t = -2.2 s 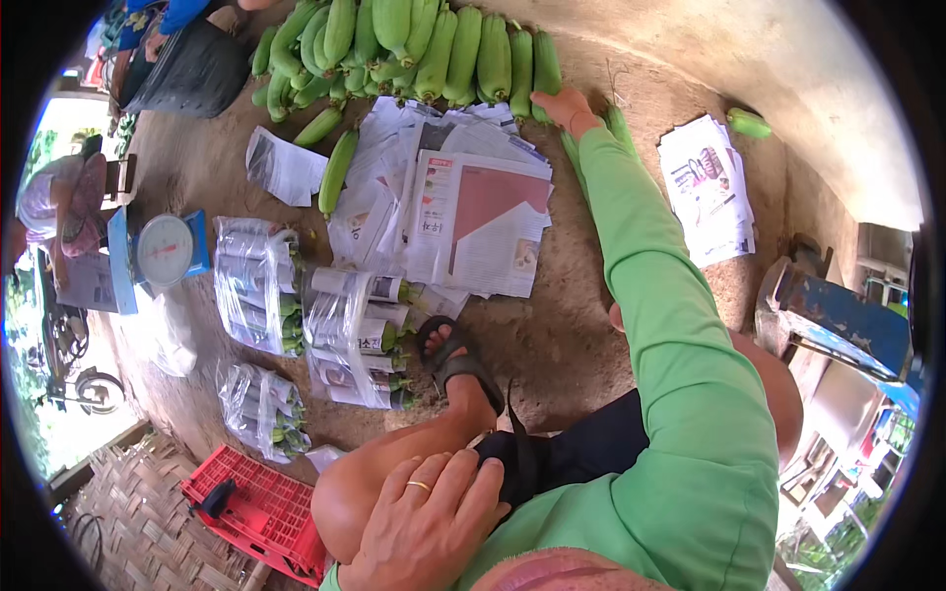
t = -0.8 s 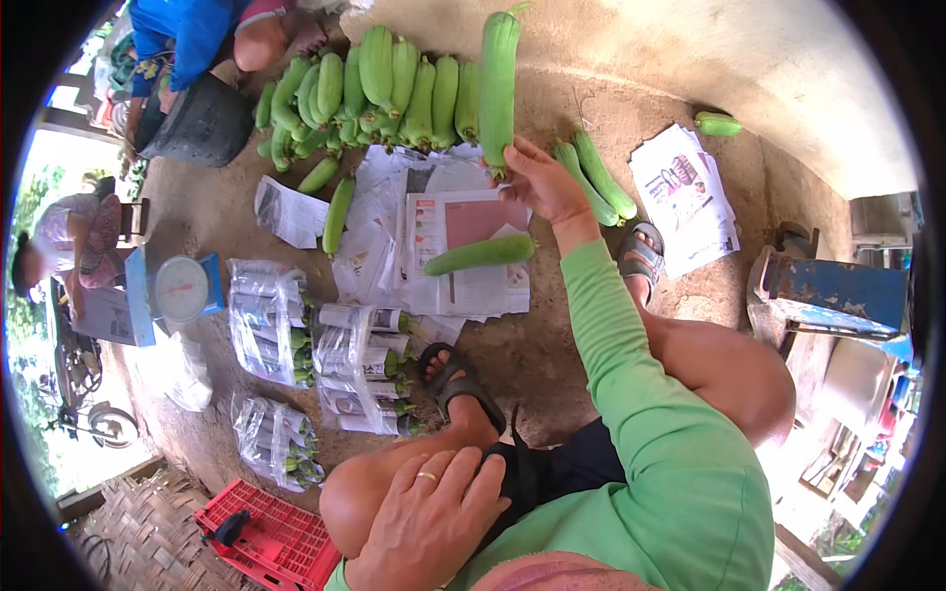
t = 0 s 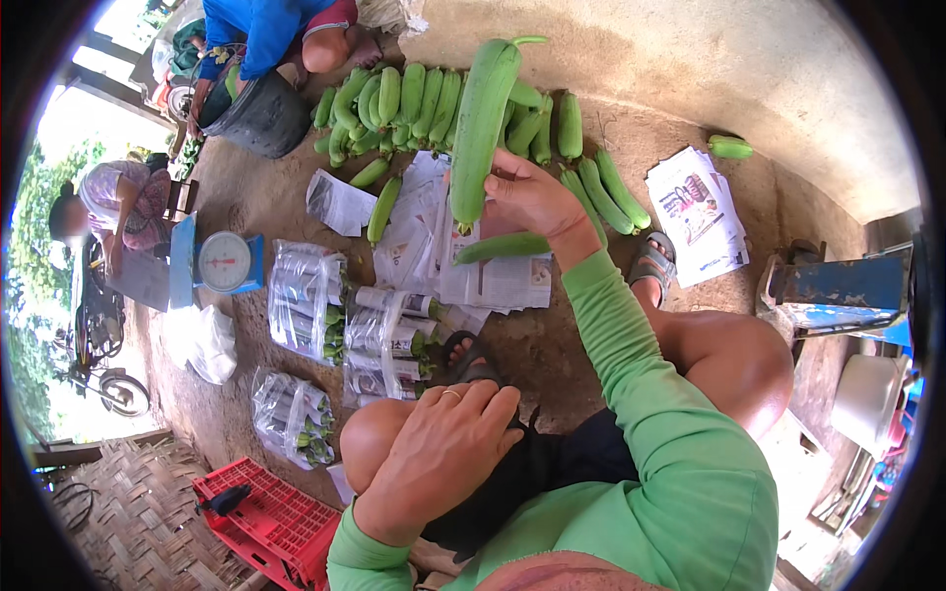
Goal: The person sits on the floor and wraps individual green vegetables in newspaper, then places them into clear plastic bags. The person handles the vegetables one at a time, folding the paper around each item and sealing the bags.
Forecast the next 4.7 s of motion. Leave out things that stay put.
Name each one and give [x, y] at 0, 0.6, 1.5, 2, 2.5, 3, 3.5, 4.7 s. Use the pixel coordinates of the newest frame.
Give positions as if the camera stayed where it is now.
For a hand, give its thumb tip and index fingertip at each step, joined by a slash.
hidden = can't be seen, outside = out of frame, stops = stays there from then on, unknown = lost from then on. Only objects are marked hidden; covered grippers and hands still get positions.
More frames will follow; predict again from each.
green gourd: [503, 247] [503, 247] [503, 247] [503, 247] [503, 247] [494, 246] [474, 275] [439, 294]
green gourd: [480, 130] [480, 166] [628, 160] [632, 174] [646, 183] stops
newspaper sheet with reddish-brown panel: [510, 273] [510, 273] [510, 273] [510, 273] [510, 273] [510, 273] [510, 273] [515, 247]
left hand: [514, 439]/[509, 401] [515, 440]/[510, 401] [486, 447]/[476, 403] [486, 443]/[479, 399] [495, 448]/[489, 401] [406, 467]/[387, 416] [483, 312]/[476, 303] [467, 312]/[455, 311]
right hand: [485, 178]/[456, 161] [492, 206]/[469, 195] [638, 194]/[648, 181] [644, 187]/[645, 176] [558, 223]/[558, 209] [515, 258]/[505, 232] [483, 295]/[489, 289] [539, 297]/[541, 296]

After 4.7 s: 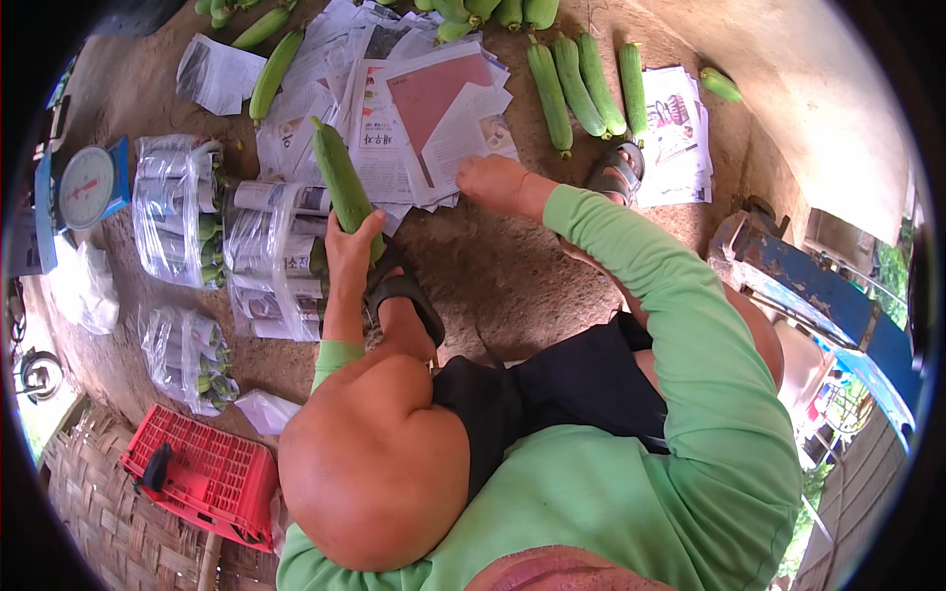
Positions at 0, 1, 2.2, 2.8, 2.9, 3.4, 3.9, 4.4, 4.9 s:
green gourd: [346, 189] [451, 154] [440, 162] [434, 157] [437, 152] [480, 241] [410, 289] [347, 198] [327, 208]
newspaper sheet with reddish-brown panel: [448, 124] [451, 141] [457, 152] [446, 149] [447, 146] [493, 240] [420, 284] [361, 193] [334, 208]
left hand: [382, 210]/[363, 206] [425, 193]/[417, 153] [446, 178]/[446, 162] [419, 151]/[409, 138] [425, 153]/[420, 134] [443, 237]/[446, 187] [420, 309]/[418, 271] [301, 221]/[277, 215] [273, 206]/[270, 205]
right hand: [472, 189]/[474, 188] [468, 204]/[468, 206] [466, 169]/[462, 168] [441, 176]/[432, 159] [446, 172]/[435, 153] [459, 241]/[452, 217] [462, 291]/[429, 258] [413, 222]/[407, 196] [388, 229]/[376, 195]

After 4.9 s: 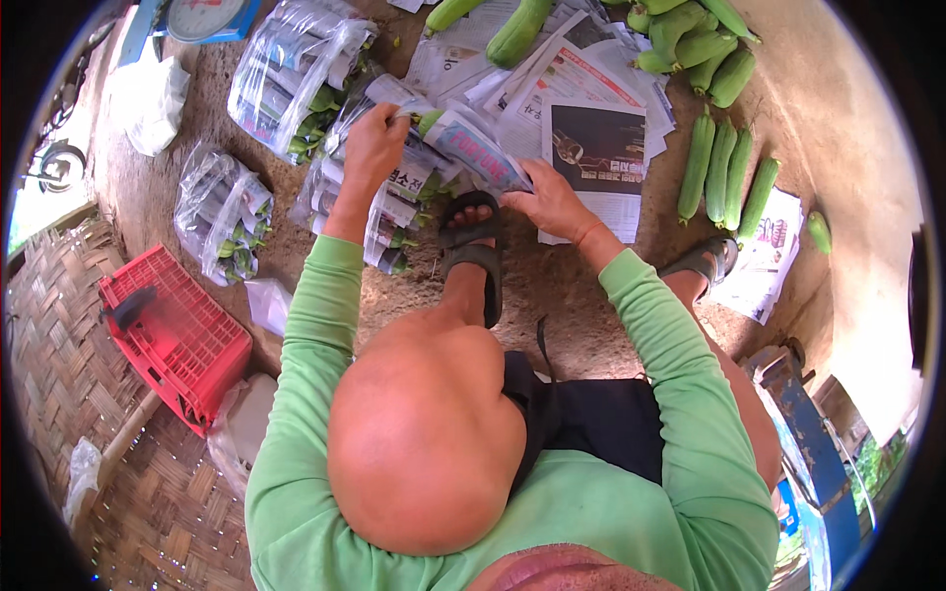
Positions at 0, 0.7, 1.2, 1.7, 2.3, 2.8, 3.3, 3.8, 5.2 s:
green gourd: [473, 151] [423, 141] [392, 118] stops
green gourd: [522, 27] [522, 27] [522, 27] [534, 9] [524, 117] [544, 150] [565, 153] [569, 163] [568, 154]
newspaper sheet with reddish-brown panel: [477, 154] [427, 144] [392, 118] stops
newspaper sheet with black picture: [594, 165] [594, 165] [594, 165] [594, 165] [594, 165] [591, 176] [592, 173] [571, 182] [573, 168]
left hand: [406, 117]/[400, 114] [417, 126]/[413, 117] [433, 133]/[400, 110] [456, 133]/[422, 99] [537, 154]/[530, 147] [541, 202]/[530, 177] [547, 211]/[532, 173] [550, 215]/[535, 176] [546, 199]/[526, 165]
right hand: [507, 200]/[509, 163] [445, 174]/[444, 139] [488, 126]/[502, 98] [499, 33]/[526, 44] [527, 177]/[528, 154] [621, 171]/[646, 151] [614, 170]/[636, 148] [612, 138]/[617, 138] [620, 207]/[616, 212]

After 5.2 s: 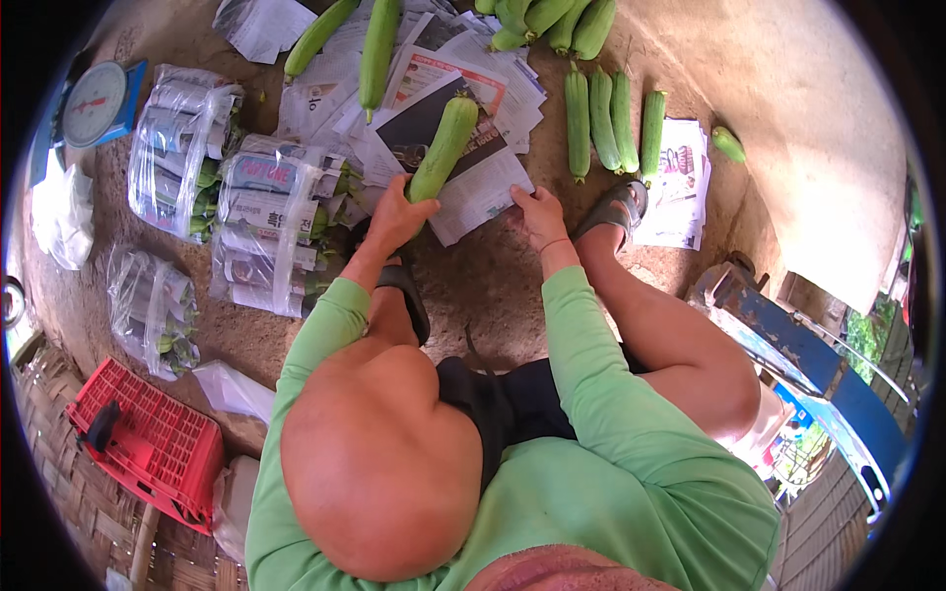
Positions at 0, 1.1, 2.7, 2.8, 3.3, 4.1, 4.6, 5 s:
green gourd: [442, 154] [453, 144] [226, 183] [234, 174] [255, 150] [195, 183] [177, 172] [166, 172]
newspaper sheet with black picture: [455, 165] [429, 139] [229, 183] [237, 174] [254, 148] [194, 183] [175, 172] [162, 172]
left hand: [436, 204]/[411, 177] [426, 163]/[416, 167] [268, 179]/[295, 136] [281, 167]/[309, 146] [201, 187]/[177, 183] [163, 174]/[152, 177] [159, 185]/[152, 181] [177, 182]/[170, 177]
right hand: [512, 186]/[512, 193] [444, 162]/[436, 149] [316, 217]/[310, 162] [314, 210]/[314, 173] [307, 163]/[309, 176] [241, 206]/[260, 171] [201, 204]/[200, 156] [198, 190]/[193, 155]

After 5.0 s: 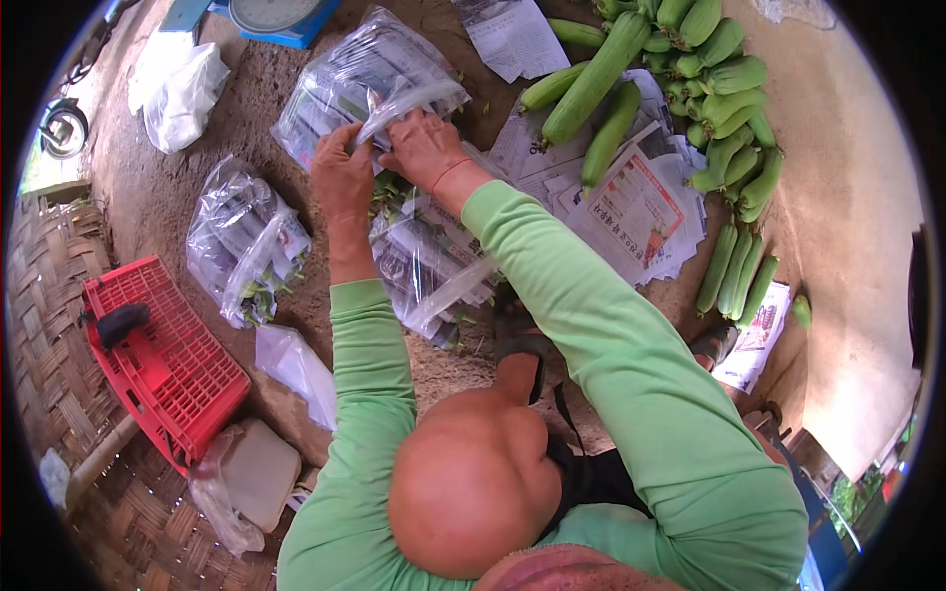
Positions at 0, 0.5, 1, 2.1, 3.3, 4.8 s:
green gourd: [362, 118] [390, 127] stops
green gourd: [596, 78] [592, 82] [624, 129] [598, 304] [635, 281] [620, 287]
newspaper sheet with black picture: [358, 115] [385, 122] stops
left hand: [365, 136]/[356, 125] [468, 215]/[461, 203] [568, 267]/[561, 257] [551, 321]/[542, 294] [564, 309]/[558, 270] [557, 311]/[549, 280]
right hand: [380, 158]/[389, 117] [594, 72]/[620, 85] [600, 109]/[595, 108] [766, 280]/[767, 277] [732, 336]/[742, 350] [734, 370]/[730, 369]

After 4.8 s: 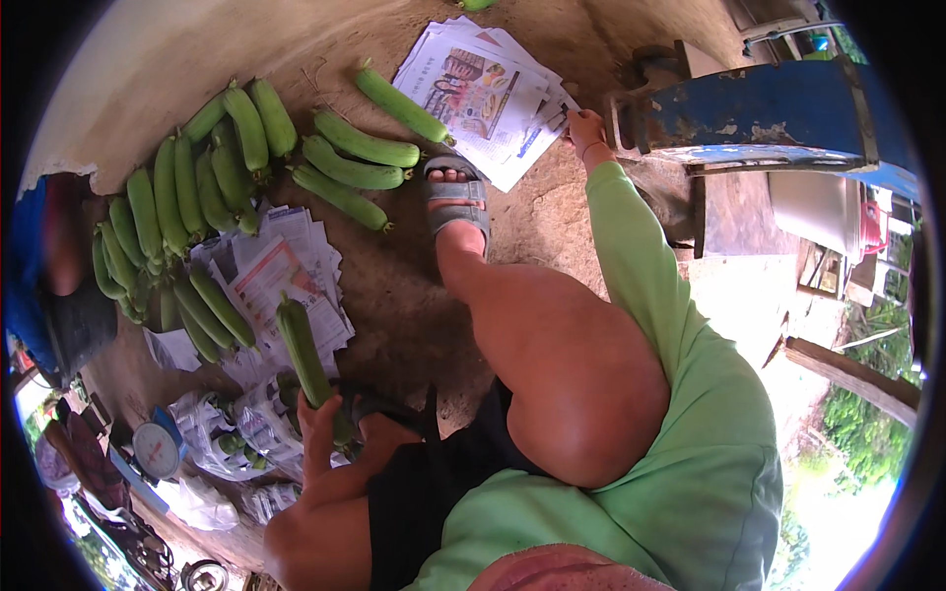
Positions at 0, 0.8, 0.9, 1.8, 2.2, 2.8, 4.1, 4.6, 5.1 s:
green gourd: [307, 362] [296, 365] [296, 365] [291, 372] [271, 404] [319, 355] [320, 337] [347, 301] [343, 306]
newspaper sheet with dark advertisement: [544, 130] [557, 74] [565, 50] [265, 99] [272, 305] [331, 325] [342, 296] [360, 309] [352, 314]
left hand: [335, 398]/[322, 383] [330, 398]/[318, 385] [331, 400]/[319, 385] [323, 394]/[309, 382] [309, 416]/[294, 409] [340, 370]/[332, 359] [341, 353]/[338, 342] [362, 325]/[341, 316] [353, 324]/[349, 313]
right hand: [564, 108]/[564, 112] [571, 36]/[577, 30] [582, 12]/[593, 7] [249, 105]/[256, 98] [333, 348]/[328, 349] [383, 375]/[381, 373] [363, 280]/[373, 277] [358, 295]/[364, 289] [340, 308]/[345, 297]

